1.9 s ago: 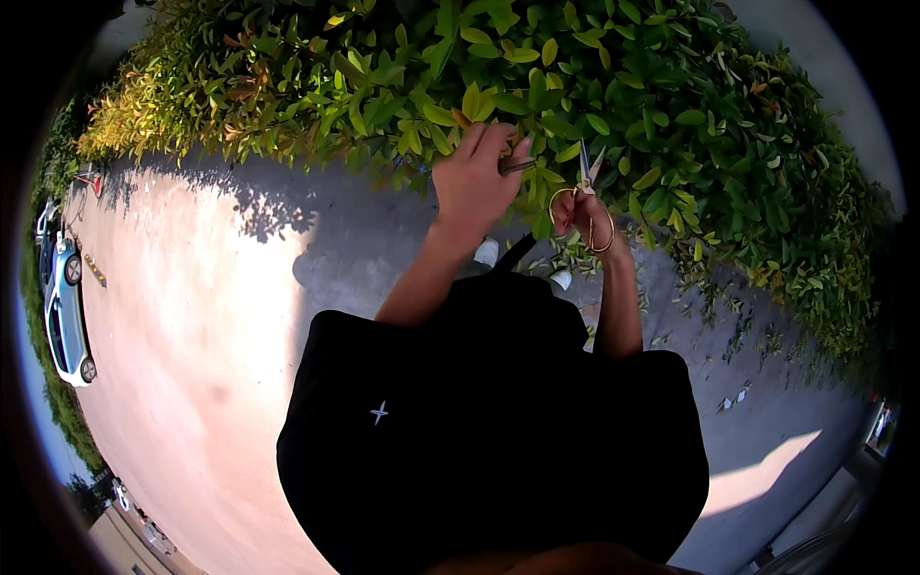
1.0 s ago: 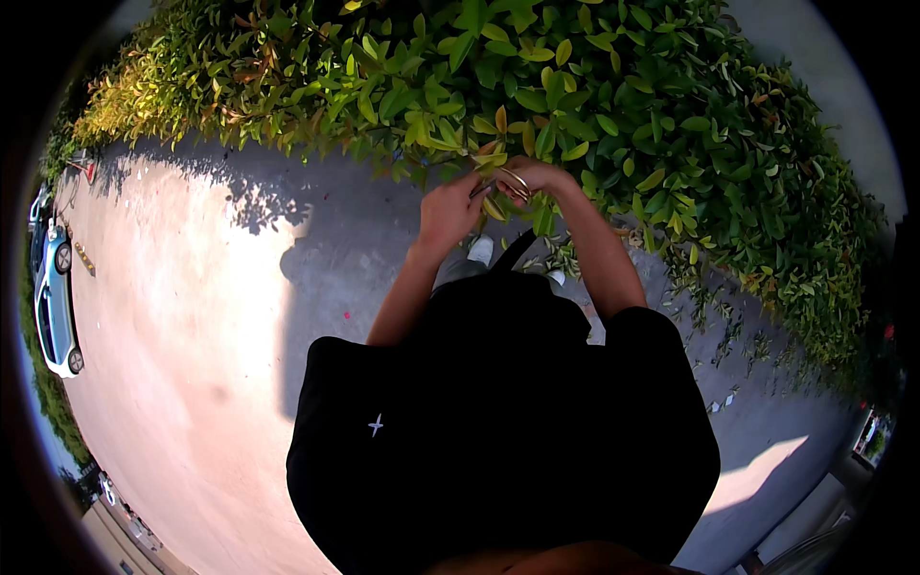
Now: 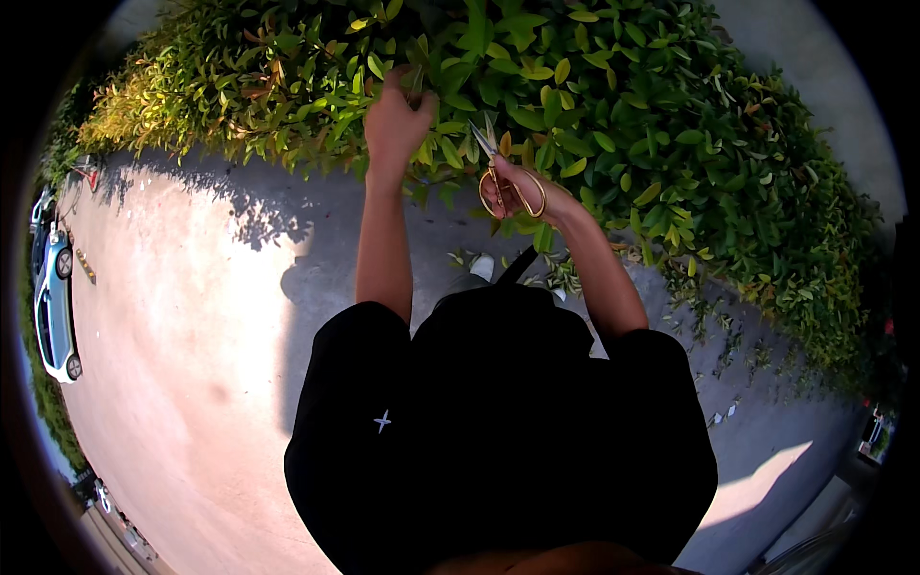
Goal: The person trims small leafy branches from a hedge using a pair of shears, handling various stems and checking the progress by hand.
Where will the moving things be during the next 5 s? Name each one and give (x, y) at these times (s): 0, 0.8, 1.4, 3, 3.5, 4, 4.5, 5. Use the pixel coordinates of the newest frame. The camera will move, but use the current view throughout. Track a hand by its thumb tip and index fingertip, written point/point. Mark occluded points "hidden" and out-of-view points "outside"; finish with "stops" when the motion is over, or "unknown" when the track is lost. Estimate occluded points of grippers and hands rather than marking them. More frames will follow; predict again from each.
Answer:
gold-handled shears: (499, 168) (477, 178) (561, 165) (533, 157) (507, 201) (489, 192) (510, 193) (561, 201)
blue-handled scissors: (414, 95) (453, 159) (468, 198) (500, 181) (416, 197) (432, 184) (449, 172) (465, 159)
small leafy sprig: hidden hidden hidden (497, 214) (412, 225) (421, 248) (450, 243) hidden
left hand: (432, 92)/(407, 66) (463, 150)/(449, 161) (474, 213)/(492, 179) (521, 167)/(510, 160) (432, 175)/(440, 181) (440, 193)/(448, 209) (474, 228)/(471, 218) (482, 154)/(462, 130)
right hand: (496, 152)/(500, 195) (463, 156)/(468, 185) (567, 152)/(552, 183) (525, 152)/(531, 175) (504, 200)/(515, 222) (471, 184)/(497, 210) (500, 191)/(520, 215) (558, 194)/(558, 221)

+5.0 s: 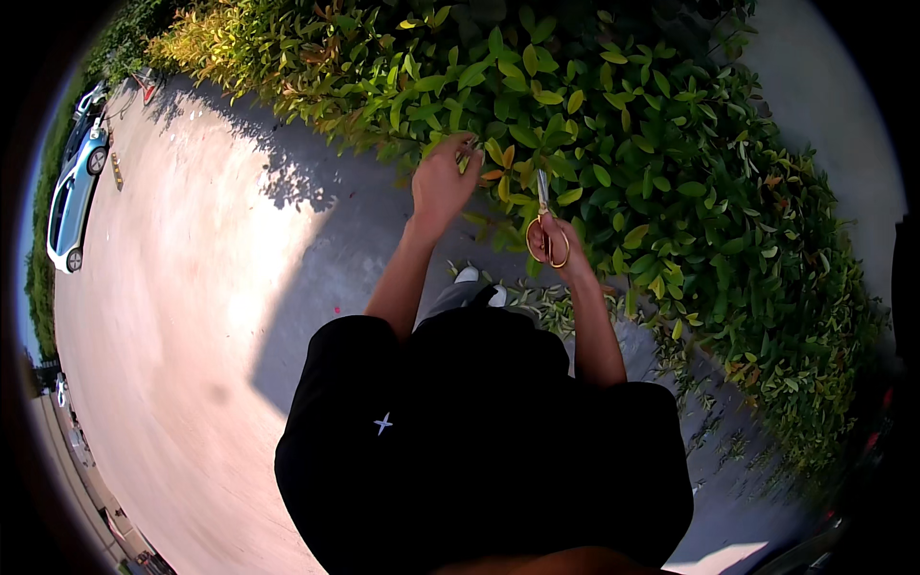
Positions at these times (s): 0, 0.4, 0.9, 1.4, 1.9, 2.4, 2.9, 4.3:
gold-handled shears: (545, 220) (525, 210) (598, 152) (554, 113) (569, 97) (553, 77) (557, 82) (552, 77)
blue-handled scissors: (463, 160) (461, 71) (461, 78) (448, 85) (437, 81) (427, 87) (427, 94) (439, 103)
left hand: (479, 158)/(467, 134) (495, 80)/(460, 48) (491, 71)/(491, 72) (479, 74)/(479, 79) (466, 69)/(469, 74) (453, 74)/(455, 78) (455, 81)/(457, 84) (468, 90)/(470, 95)
right hand: (543, 212)/(539, 238) (518, 207)/(512, 226) (568, 141)/(601, 150) (539, 118)/(574, 120) (547, 91)/(576, 124) (535, 83)/(573, 90) (534, 81)/(568, 104) (528, 81)/(565, 102)

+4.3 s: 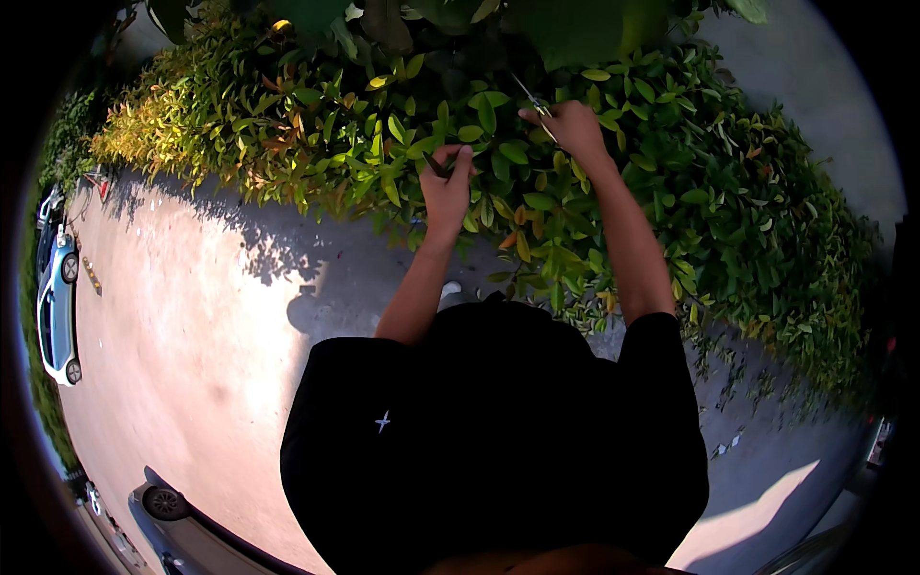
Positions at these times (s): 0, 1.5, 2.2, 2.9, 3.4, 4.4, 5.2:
gold-handled shears: (543, 112) (579, 251) (641, 282) (640, 300) (676, 342) (693, 275) (690, 159)
blue-handled scissors: (438, 170) (559, 200) (587, 208) (642, 241) (722, 311) (673, 273) (658, 169)
left hand: (467, 149)/(468, 153) (582, 205)/(576, 205) (609, 214)/(603, 216) (660, 246)/(650, 252) (739, 321)/(724, 320) (686, 271)/(675, 279) (677, 154)/(675, 169)
right hand: (521, 123)/(560, 135) (565, 248)/(574, 271) (631, 267)/(617, 295) (637, 289)/(620, 310) (673, 334)/(656, 347) (685, 300)/(687, 289) (703, 162)/(701, 178)

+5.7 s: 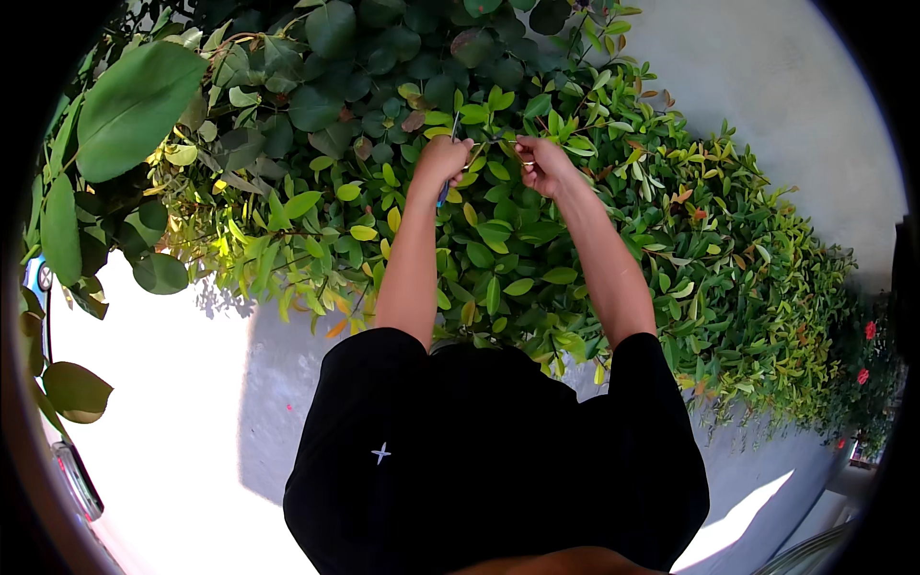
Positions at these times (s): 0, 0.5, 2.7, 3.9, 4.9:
gold-handled shears: (496, 147) (503, 150) (379, 394) (321, 374) (278, 389)
blue-handled scissors: (448, 164) (480, 156) (118, 455) (274, 394) (245, 400)
left hand: (470, 142)/(463, 163) (487, 144)/(488, 154) (103, 492)/(84, 461) (272, 370)/(290, 372) (255, 395)/(252, 388)
right hand: (520, 139)/(522, 150) (523, 140)/(510, 153) (383, 394)/(364, 364) (310, 368)/(319, 338) (262, 384)/(273, 350)

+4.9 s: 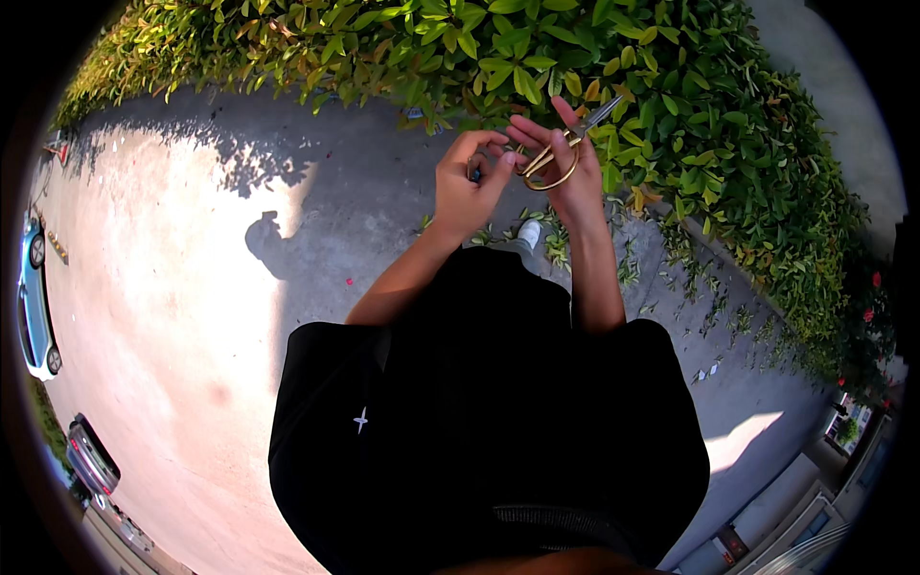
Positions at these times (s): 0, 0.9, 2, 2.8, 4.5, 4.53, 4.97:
gold-handled shears: (563, 144) (599, 162) (602, 166) (573, 139) (482, 103) (482, 103) (489, 99)
blue-handled scissors: (476, 172) (476, 192) (477, 207) (505, 210) (432, 161) (432, 160) (443, 154)
left hand: (510, 157)/(503, 150) (522, 174)/(530, 175) (521, 182)/(523, 184) (556, 194)/(547, 179) (434, 118)/(444, 133) (434, 118)/(443, 133) (449, 119)/(460, 123)
right hand: (559, 129)/(553, 100) (615, 158)/(583, 99) (624, 172)/(576, 99) (562, 129)/(558, 94) (538, 128)/(495, 115) (538, 127)/(495, 115) (542, 122)/(495, 106)

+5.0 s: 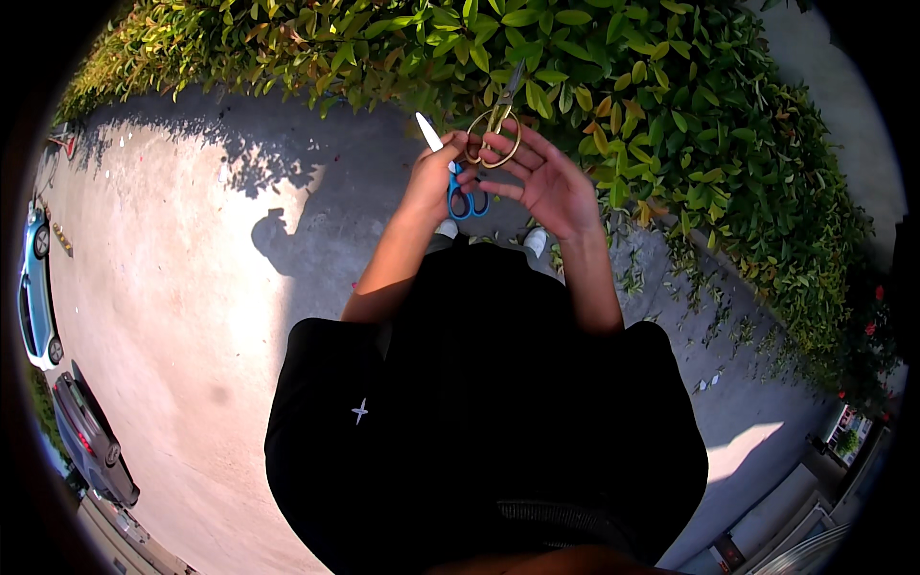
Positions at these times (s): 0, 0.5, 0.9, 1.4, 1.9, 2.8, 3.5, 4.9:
gold-handled shears: (500, 116) (497, 110) (496, 123) (499, 156) (555, 149) (580, 145) (579, 138) (517, 107)
blue-handled scissors: (453, 170) (455, 166) (450, 168) (433, 181) (495, 174) (532, 161) (539, 164) (495, 148)
left hand: (460, 135)/(471, 139) (462, 133)/(476, 130) (459, 135)/(472, 142) (455, 154)/(465, 167) (516, 147)/(524, 160) (554, 141)/(555, 154) (557, 137)/(555, 152) (497, 116)/(502, 127)
right hand: (554, 143)/(506, 124) (548, 133)/(500, 120) (521, 138)/(503, 145) (538, 157)/(521, 169) (587, 154)/(572, 163) (602, 150)/(595, 157) (595, 144)/(587, 155) (533, 105)/(525, 117)

